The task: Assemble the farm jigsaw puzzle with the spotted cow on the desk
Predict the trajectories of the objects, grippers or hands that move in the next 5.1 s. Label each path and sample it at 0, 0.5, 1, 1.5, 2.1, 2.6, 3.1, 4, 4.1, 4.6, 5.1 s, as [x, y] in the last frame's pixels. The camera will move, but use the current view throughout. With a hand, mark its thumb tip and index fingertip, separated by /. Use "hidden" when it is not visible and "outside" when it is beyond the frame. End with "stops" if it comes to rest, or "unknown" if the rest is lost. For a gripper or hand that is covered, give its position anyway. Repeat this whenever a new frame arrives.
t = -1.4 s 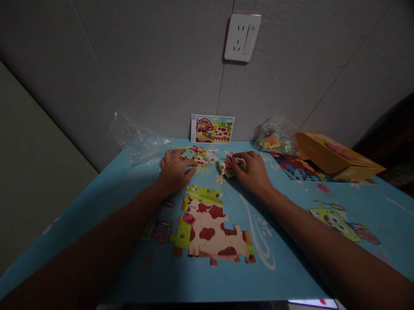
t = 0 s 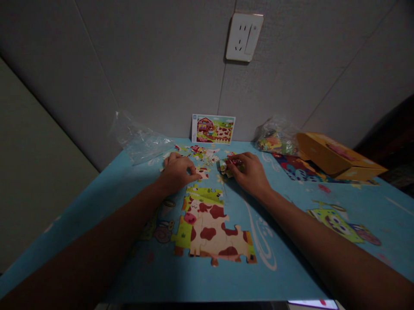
assembled cow puzzle section: [209, 227] [209, 227] [209, 227] [209, 227] [209, 227] [209, 226] [203, 220] stops
cow-spotted puzzle piece: [201, 172] [200, 172] [214, 170] [217, 171] [226, 170] [225, 207] [223, 205] [223, 205] [223, 205] [222, 205] [218, 190]
left hand: [200, 176]/[195, 174] [201, 179]/[195, 168] [209, 173]/[209, 168] [207, 167]/[205, 163] [212, 224]/[210, 193] [208, 204]/[212, 188] [205, 193]/[205, 187] [208, 215]/[214, 199] [209, 215]/[213, 199] [208, 214]/[213, 199] [213, 184]/[210, 188]
right hand: [230, 163]/[229, 160] [228, 166]/[225, 163] [220, 173]/[215, 161] [223, 177]/[224, 162] [229, 169]/[233, 161] [227, 210]/[225, 200] [223, 207]/[226, 205] [221, 207]/[233, 200] [221, 207]/[233, 199] [222, 207]/[232, 200] [219, 198]/[230, 196]

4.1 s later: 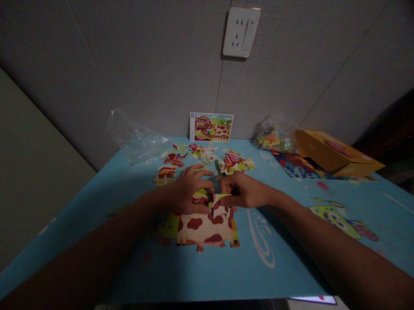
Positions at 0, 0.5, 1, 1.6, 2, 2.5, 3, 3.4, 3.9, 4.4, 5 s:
cow-spotted puzzle piece: [221, 204] [220, 204] [216, 189] [215, 202] [219, 205] stops
left hand: [207, 214]/[211, 198] [206, 213]/[211, 197] [211, 183]/[208, 187] [216, 194]/[216, 187] [215, 203]/[216, 199] [215, 205]/[215, 201] [213, 204]/[217, 199] [212, 202]/[212, 203] [212, 204]/[212, 203] [210, 210]/[211, 211] [209, 214]/[210, 216]
right hand: [219, 206]/[231, 198] [220, 206]/[230, 198] [216, 197]/[228, 194] [218, 205]/[225, 198] [226, 209]/[235, 208] [227, 210]/[235, 209] [224, 210]/[239, 207] stops

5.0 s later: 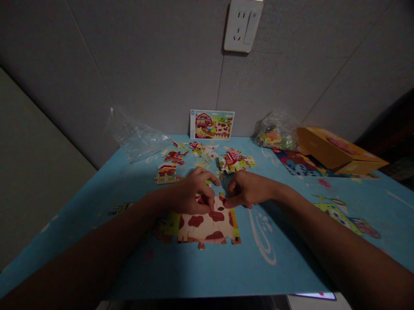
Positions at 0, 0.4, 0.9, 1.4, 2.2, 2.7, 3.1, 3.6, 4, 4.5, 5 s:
assembled cow puzzle section: [202, 214] [202, 214] [202, 214] [202, 214] [202, 214] [202, 214] [202, 214] [211, 214] stops
left hand: [210, 211]/[211, 213] [210, 212]/[210, 214] [211, 215]/[211, 217] [209, 217]/[210, 218] [207, 209]/[211, 214] [202, 184]/[203, 187] [200, 179]/[200, 182] [197, 174]/[197, 177] [198, 178]/[196, 180] [199, 183]/[196, 182] [191, 172]/[191, 164]
right hand: [225, 207]/[241, 206] [226, 207]/[240, 206] [225, 207]/[239, 206] [225, 207]/[238, 206] [225, 208]/[238, 205] [222, 210]/[216, 209] [217, 217]/[214, 219] [228, 215]/[229, 220] [231, 217]/[240, 216] [229, 215]/[241, 214] [227, 215]/[236, 212]

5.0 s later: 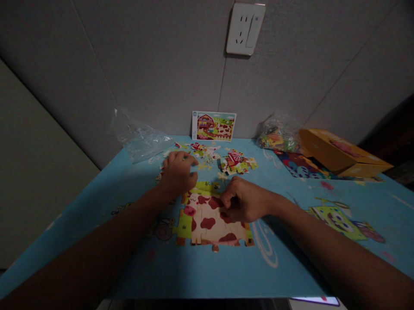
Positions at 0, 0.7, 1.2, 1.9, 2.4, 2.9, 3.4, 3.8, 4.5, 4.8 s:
red and orange puzzle piece: hidden hidden [215, 171] [210, 165] [177, 149] hidden hidden hidden hidden hidden
left hand: [193, 173]/[193, 165] [180, 161]/[178, 156] [207, 174]/[212, 169] [199, 162]/[202, 157] [170, 149]/[168, 145] [190, 163]/[181, 156] [193, 167]/[187, 157] [202, 174]/[206, 153] [193, 166]/[189, 159] [196, 168]/[193, 158]
right hand: [228, 216]/[238, 214] [227, 212]/[233, 210] [218, 175]/[222, 177] [220, 171]/[220, 171] [221, 172]/[220, 169] [220, 175]/[218, 172] [228, 167]/[227, 161] [225, 166]/[228, 155] [225, 169]/[227, 163] [226, 167]/[227, 159]

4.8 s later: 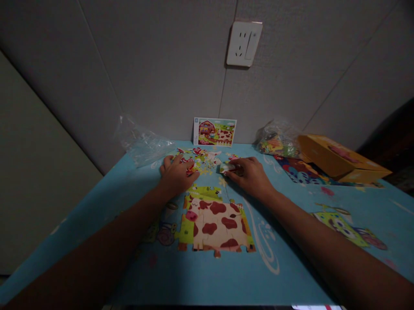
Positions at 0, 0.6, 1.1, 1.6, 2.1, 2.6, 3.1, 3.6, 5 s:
red and white striped puzzle piece: [225, 168] [222, 173] [193, 167] [192, 169] hidden hidden hidden hidden hidden
green puzzle piece: hidden hidden [228, 170] [228, 169] [218, 177] [194, 167] hidden hidden hidden
white and yellow puzzle piece: hidden hidden hidden hidden hidden [234, 164] [219, 176] [205, 163] [190, 163]
left hand: [197, 173]/[195, 162] [210, 192]/[218, 168] [196, 173]/[193, 162] [198, 174]/[196, 161] [208, 191]/[218, 172] [194, 173]/[197, 162] [207, 187]/[218, 166] [200, 168]/[204, 157] [185, 165]/[189, 163]
right hand: [227, 172]/[228, 165] [221, 178]/[224, 159] [227, 177]/[229, 166] [228, 175]/[231, 162] [219, 181]/[220, 160] [230, 175]/[235, 158] [222, 184]/[221, 157] [236, 170]/[239, 154] [233, 168]/[236, 167]

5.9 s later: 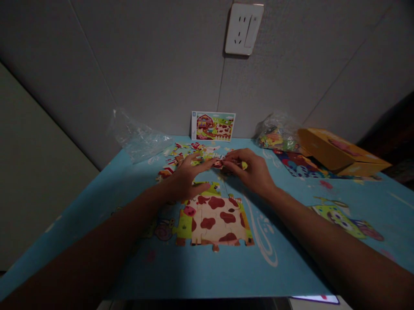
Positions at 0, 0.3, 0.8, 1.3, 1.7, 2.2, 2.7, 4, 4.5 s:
red and pink patterned puzzle piece: [218, 163] [196, 157] hidden hidden hidden hidden hidden hidden hidden
yellow and brown puzzle piece: [225, 166] [225, 166] [225, 167] [205, 156] [195, 160] hidden hidden hidden hidden
brown and pink puzzle piece: hidden hidden hidden [232, 169] [233, 167] [205, 155] hidden hidden hidden
pale blue puzzle piece: hidden hidden hidden hidden hidden [229, 165] [227, 162] [229, 170] [224, 182]
left hand: [206, 184]/[215, 159] [194, 167]/[194, 152] [197, 172]/[199, 151] [197, 171]/[203, 152] [197, 173]/[198, 158] [196, 170]/[202, 154] [199, 175]/[207, 151] [216, 199]/[221, 197] [214, 198]/[218, 196]
right hand: [227, 162]/[226, 161] [232, 167]/[230, 157] [227, 172]/[228, 165] [230, 174]/[231, 155] [237, 174]/[238, 166] [229, 175]/[231, 161] [232, 167]/[234, 157] [234, 167]/[237, 167] [228, 180]/[233, 181]

